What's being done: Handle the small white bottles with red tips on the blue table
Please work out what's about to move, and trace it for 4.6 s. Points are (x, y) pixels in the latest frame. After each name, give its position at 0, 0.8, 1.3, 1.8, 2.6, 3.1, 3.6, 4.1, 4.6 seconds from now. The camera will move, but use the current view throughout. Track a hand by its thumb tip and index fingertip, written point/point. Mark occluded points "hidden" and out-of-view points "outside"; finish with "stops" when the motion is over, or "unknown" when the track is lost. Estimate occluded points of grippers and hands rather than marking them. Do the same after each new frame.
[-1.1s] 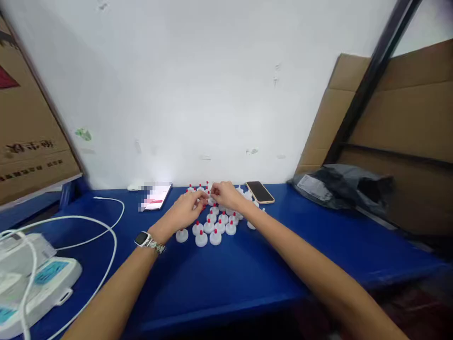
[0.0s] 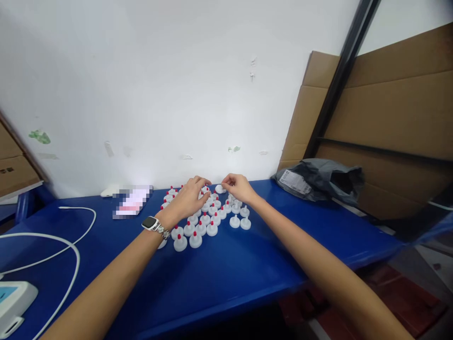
small white nozzle cap: (219, 189) (174, 201) (180, 203) (181, 203) (194, 204) hidden hidden hidden hidden
small white nozzle cap: hidden hidden hidden hidden hidden hidden (216, 189) (179, 198) (169, 200)
left hand: (212, 192)/(213, 185) (179, 205)/(176, 206) (185, 207)/(183, 209) (187, 206)/(187, 203) (187, 210)/(193, 209) (198, 192)/(202, 193) (203, 195)/(205, 195) (178, 199)/(181, 198) (179, 204)/(177, 207)
right hand: (222, 186)/(222, 186) (190, 203)/(192, 203) (184, 192)/(188, 197) (182, 193)/(187, 197) (197, 203)/(195, 202) (219, 187)/(219, 188) (219, 185)/(218, 186) (188, 192)/(184, 191) (188, 203)/(190, 203)

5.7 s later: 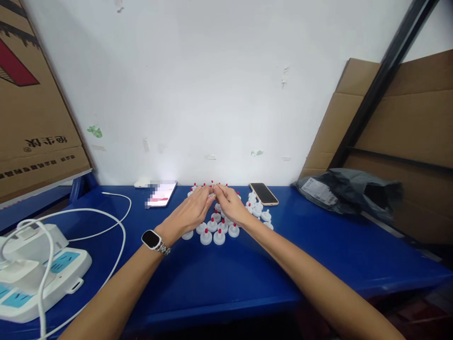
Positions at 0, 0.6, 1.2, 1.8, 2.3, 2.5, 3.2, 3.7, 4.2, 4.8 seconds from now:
small white nozzle cap: hidden hidden hidden hidden (254, 198) (255, 196) (228, 196) (203, 200) (205, 203) (201, 201)
left hand: (214, 198)/(213, 202) (204, 196)/(206, 197) (208, 200)/(209, 202) (211, 200)/(212, 202) (224, 206)/(226, 206) (228, 202)/(228, 203) (233, 202)/(231, 198) (209, 205)/(203, 207) (210, 208)/(209, 207) (204, 204)/(202, 202)
right hand: (213, 186)/(216, 199) (215, 193)/(216, 196) (219, 202)/(220, 203) (234, 190)/(231, 192) (256, 193)/(252, 196) (258, 200)/(254, 199) (236, 191)/(233, 191) (218, 211)/(219, 209) (224, 219)/(225, 217) (223, 220)/(225, 217)

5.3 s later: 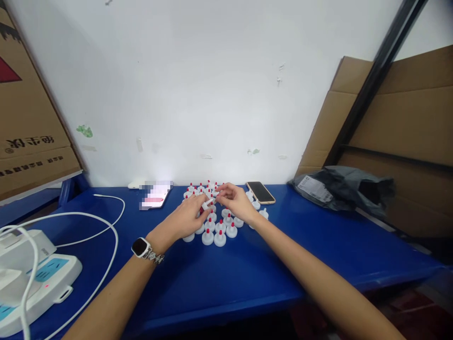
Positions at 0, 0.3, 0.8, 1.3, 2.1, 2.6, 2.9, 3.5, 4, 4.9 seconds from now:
small white nozzle cap: (208, 203) (210, 204) (214, 205) (214, 202) (215, 198) (219, 192) (221, 203) hidden hidden hidden
small white nozzle cap: hidden hidden hidden hidden hidden hidden hidden hidden (250, 202) (192, 199)
left hand: (211, 210)/(210, 207) (216, 210)/(212, 210) (220, 211)/(220, 204) (219, 209)/(221, 189) (220, 202)/(221, 189) (220, 205)/(213, 178) (207, 204)/(212, 201) (214, 203)/(219, 203) (239, 199)/(238, 201) (198, 202)/(195, 203)
right hand: (216, 198)/(216, 194) (215, 197)/(223, 198) (217, 194)/(224, 198) (218, 195)/(226, 200) (221, 192)/(219, 203) (224, 186)/(230, 199) (224, 198)/(227, 202) (243, 189)/(241, 192) (251, 199)/(249, 200) (213, 202)/(211, 203)

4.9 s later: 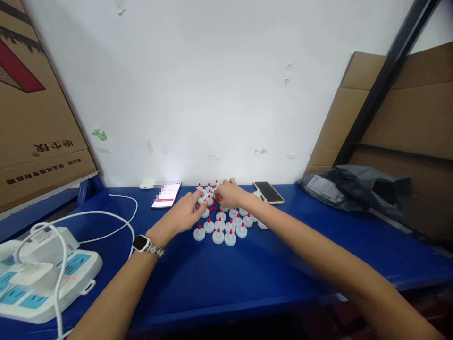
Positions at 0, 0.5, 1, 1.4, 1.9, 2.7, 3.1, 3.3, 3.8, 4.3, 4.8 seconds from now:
small white nozzle cap: (202, 198) (205, 201) (218, 204) (221, 204) (214, 193) hidden hidden hidden hidden hidden hidden
small white nozzle cap: hidden hidden hidden hidden hidden hidden (274, 211) (266, 201) (205, 202) stops
left hand: (208, 201)/(204, 202) (210, 204)/(206, 207) (223, 209)/(218, 212) (225, 210)/(223, 210) (206, 198)/(208, 192) (228, 201)/(230, 203) (263, 204)/(261, 206) (269, 206)/(266, 197) (211, 204)/(209, 202) (211, 206)/(210, 205) (212, 207)/(210, 208)
right hand: (222, 201)/(220, 202) (216, 203)/(217, 204) (222, 197)/(223, 199) (223, 196)/(228, 207) (220, 190)/(220, 196) (255, 190)/(255, 197) (274, 209)/(273, 209) (269, 200)/(271, 201) (221, 198)/(220, 200) (216, 201)/(217, 202) (217, 204)/(218, 202)

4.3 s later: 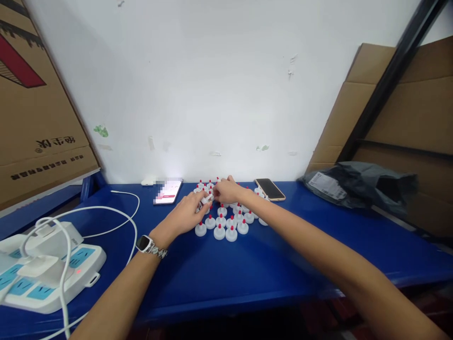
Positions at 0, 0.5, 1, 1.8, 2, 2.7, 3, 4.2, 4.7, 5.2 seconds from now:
small white nozzle cap: (207, 198) (208, 200) (215, 200) (219, 200) (220, 195) hidden hidden hidden hidden hidden
small white nozzle cap: (264, 219) (264, 219) (264, 219) (264, 219) (264, 219) (264, 219) (264, 219) (206, 198) (211, 201) (218, 204)
left hand: (212, 202)/(211, 202) (213, 204)/(212, 204) (220, 204)/(218, 206) (223, 205)/(224, 203) (224, 204)/(222, 187) (227, 208)/(227, 209) (241, 207)/(240, 209) (210, 203)/(208, 201) (216, 206)/(215, 201) (225, 210)/(225, 206)
right hand: (217, 198)/(218, 199) (219, 201)/(219, 199) (217, 190)/(221, 196) (220, 191)/(224, 204) (226, 189)/(232, 200) (243, 194)/(244, 196) (266, 209)/(269, 210) (215, 196)/(217, 195) (223, 196)/(226, 194) (226, 196)/(232, 198)

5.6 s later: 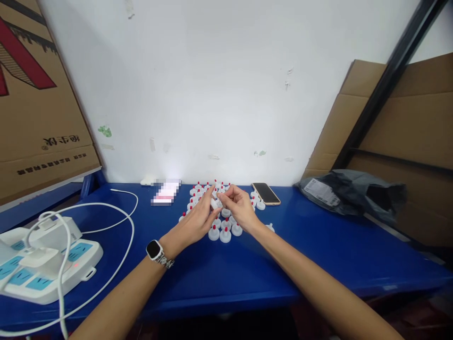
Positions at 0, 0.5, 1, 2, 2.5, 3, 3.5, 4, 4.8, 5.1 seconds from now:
small white nozzle cap: (216, 203) (213, 193) hidden hidden hidden hidden hidden hidden hidden hidden
small white nozzle cap: (270, 229) (270, 229) (270, 229) (232, 209) (213, 199) (204, 200) (202, 197) (206, 195) (227, 201) (249, 216)
left hand: (220, 210)/(217, 188) (206, 199)/(206, 185) (212, 205)/(214, 199) (235, 206)/(235, 205) (217, 205)/(217, 197) (209, 204)/(209, 200) (207, 201)/(206, 197) (208, 198)/(208, 195) (224, 206)/(227, 199) (249, 223)/(252, 213)
right hand: (218, 194)/(227, 201) (213, 189)/(218, 192) (226, 192)/(229, 195) (250, 197)/(251, 201) (211, 172)/(212, 182) (209, 197)/(211, 194) (210, 193)/(213, 192) (214, 183)/(214, 187) (231, 195)/(234, 205) (250, 204)/(256, 217)

